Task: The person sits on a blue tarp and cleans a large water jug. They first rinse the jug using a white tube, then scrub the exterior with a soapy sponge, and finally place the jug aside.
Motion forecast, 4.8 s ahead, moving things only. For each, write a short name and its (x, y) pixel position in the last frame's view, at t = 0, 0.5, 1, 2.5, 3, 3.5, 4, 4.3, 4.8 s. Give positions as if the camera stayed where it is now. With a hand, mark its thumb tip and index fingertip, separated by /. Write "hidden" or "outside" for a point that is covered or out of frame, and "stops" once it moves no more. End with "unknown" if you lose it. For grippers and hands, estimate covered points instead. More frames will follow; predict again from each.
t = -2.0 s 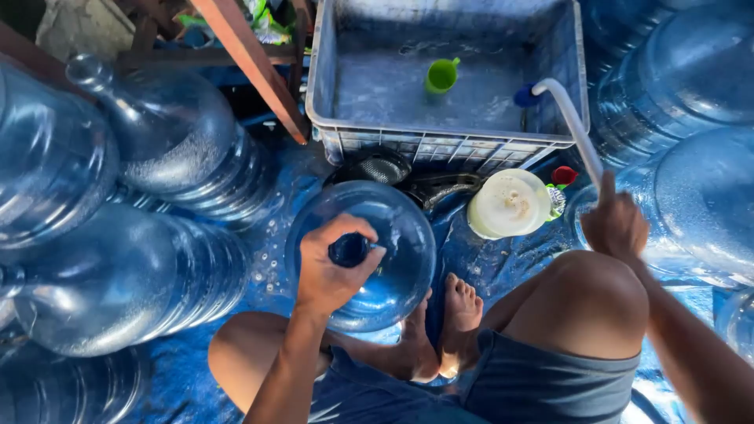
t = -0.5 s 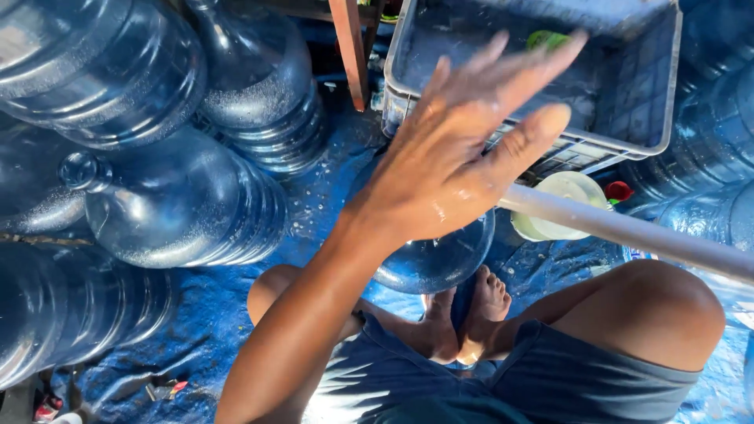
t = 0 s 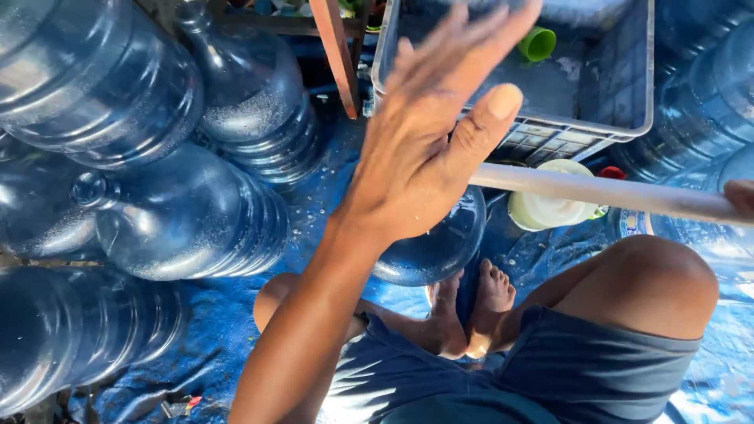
large blue water jug: (429, 239) (436, 233) (448, 247) (439, 261) (436, 259) (437, 261) (431, 259) (429, 253) (430, 252)
white tube with blue brush tip: hidden (596, 202) (604, 210) (584, 259) (577, 258) (579, 261) (577, 250) (567, 242) (570, 241)
left hand: (500, 104)/(524, 13) (463, 235)/(476, 197) (502, 261)/(521, 220) (503, 285)/(530, 241) (516, 287)/(529, 239) (521, 292)/(528, 250) (517, 273)/(506, 245) (486, 256)/(493, 238) (488, 258)/(497, 242)

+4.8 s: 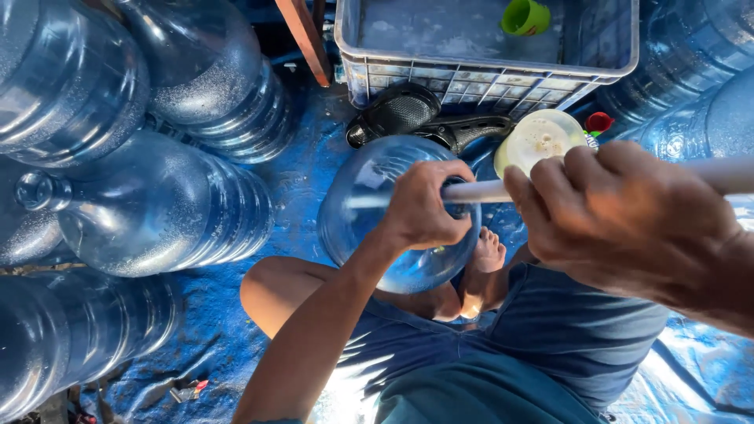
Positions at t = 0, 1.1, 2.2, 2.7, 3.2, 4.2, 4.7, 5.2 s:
large blue water jug: (401, 213) (403, 209) (414, 211) (413, 205) (416, 211) (423, 205) (435, 205) (433, 200)
white tube with blue brush tip: (542, 187) (533, 181) (552, 175) (562, 160) (561, 163) (564, 180) (580, 163) (668, 206)
left hand: (463, 213)/(472, 196) (462, 209)/(466, 189) (477, 207)/(481, 185) (488, 198)/(487, 186) (493, 214)/(491, 192) (496, 197)/(491, 178) (517, 203)/(514, 180) (450, 177)/(460, 166)
right hand: (530, 178)/(571, 201) (524, 181)/(560, 197) (532, 177)/(581, 203) (579, 170)/(584, 167) (547, 174)/(574, 175) (538, 173)/(579, 201) (677, 142)/(676, 151) outside

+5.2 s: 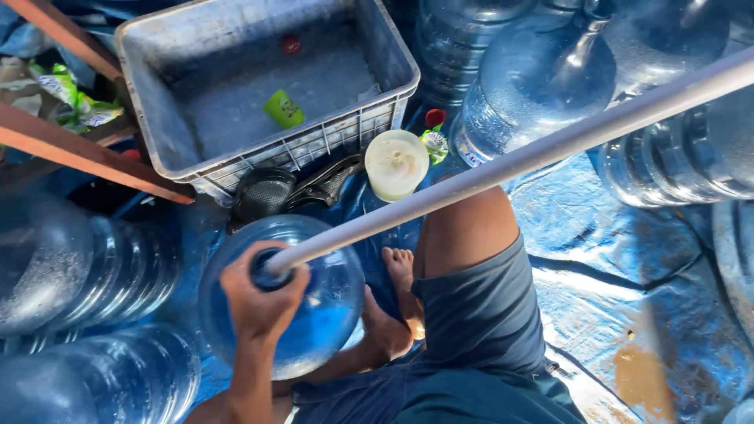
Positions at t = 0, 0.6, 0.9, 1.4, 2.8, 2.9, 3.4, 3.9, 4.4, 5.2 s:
large blue water jug: (283, 296) (258, 299) (281, 300) (289, 282) (217, 258) (222, 249) (222, 206) (227, 232) (252, 259) (215, 296)
white tube with blue brush tip: (518, 163) (549, 272) (555, 247) (523, 231) (427, 137) (422, 130) stops
green plastic cup: (284, 110) (284, 110) (284, 110) (284, 110) (284, 110) (284, 110) (286, 111) (261, 95) (201, 142) (312, 75)
left hand: (290, 266)/(291, 254) (312, 276)/(303, 261) (342, 279)/(333, 258) (352, 265)/(352, 247) (214, 217)/(201, 217) (224, 214)/(210, 211) (244, 194)/(225, 189) (251, 188)/(230, 179) (272, 193)/(242, 176) (221, 264)/(207, 261)
right hand: (686, 132)/(673, 136) (408, 285)/(396, 259) (432, 267)/(430, 253) (466, 230)/(460, 210) (404, 93)/(402, 81) (357, 77)/(353, 68) (288, 117)/(298, 110) (289, 120)/(294, 111) (246, 150)/(204, 141) (308, 84)/(323, 42)

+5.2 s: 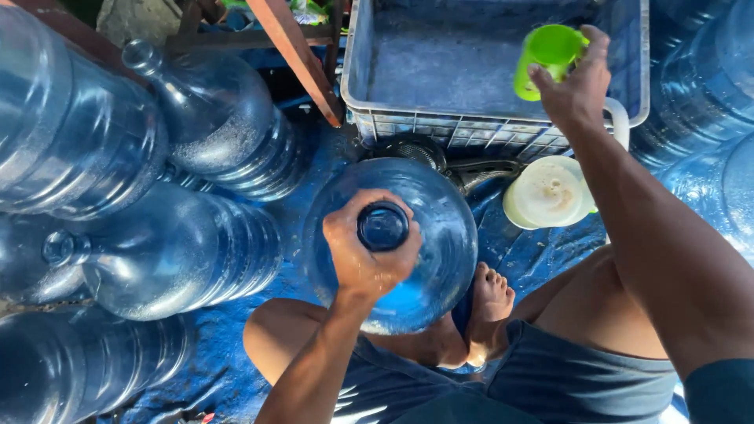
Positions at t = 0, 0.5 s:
large blue water jug: (390, 245) (368, 226)
green plastic cup: (548, 61) (499, 94)
left hand: (408, 219)/(401, 211) (327, 231)/(302, 246)
right hand: (532, 68)/(580, 30) (547, 74)/(556, 63)

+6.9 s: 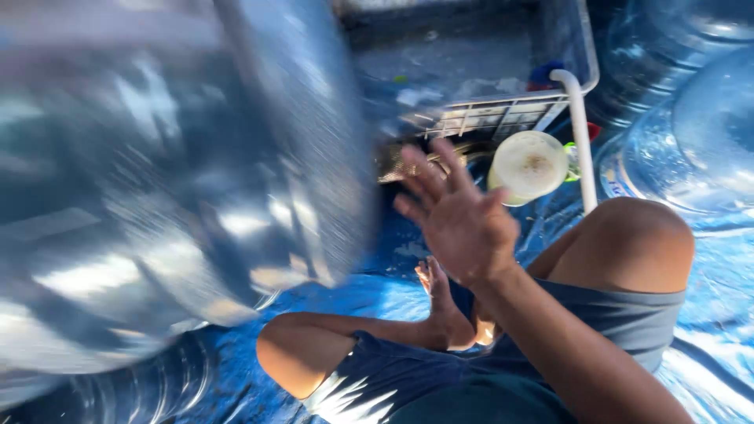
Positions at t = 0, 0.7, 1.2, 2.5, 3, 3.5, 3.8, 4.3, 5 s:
large blue water jug: hidden (381, 238) (373, 227) (362, 213) (362, 212) (366, 207) (369, 203) (367, 212) (365, 231)
right hand: (509, 188)/(436, 159) (358, 250)/(366, 224) (513, 165)/(530, 157) (537, 174)/(529, 173) (522, 165)/(539, 176) (545, 185)/(556, 188) (549, 188)/(565, 193) (532, 194)/(539, 191) (531, 177)/(529, 173)

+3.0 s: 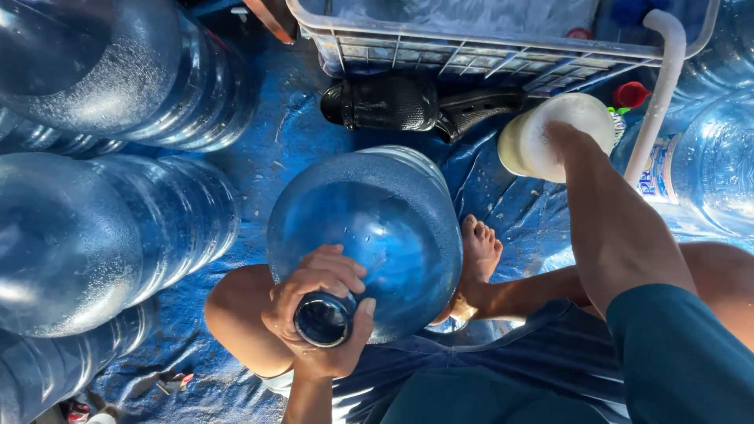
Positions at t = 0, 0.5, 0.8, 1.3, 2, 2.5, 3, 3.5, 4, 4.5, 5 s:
large blue water jug: (364, 245) (370, 234) (375, 228) (373, 246) (365, 270) (374, 270) (387, 255) (391, 249) (381, 256) (359, 273) (313, 278)
soapy yellow scouring sponge: hidden hidden hidden (534, 145) (550, 151) (552, 133) hidden hidden hidden (565, 147) (582, 127)
left hand: (368, 295)/(343, 289) (377, 284)/(349, 273) (381, 277)/(355, 266) (379, 292)/(349, 283) (371, 302)/(345, 297) (376, 302)/(349, 292) (376, 291)/(349, 280) (379, 286)/(351, 275) (367, 298)/(338, 288) (363, 294)/(331, 288) (281, 257)/(245, 245)
right hand: (545, 123)/(557, 137) (549, 138)/(558, 141) (554, 145)/(569, 151) (540, 155)/(547, 149) (550, 140)/(546, 131) (550, 135)/(562, 119) (525, 142)/(561, 128) (516, 147)/(532, 136) (519, 150)/(528, 139) (546, 142)/(553, 140) (553, 133)/(571, 118)

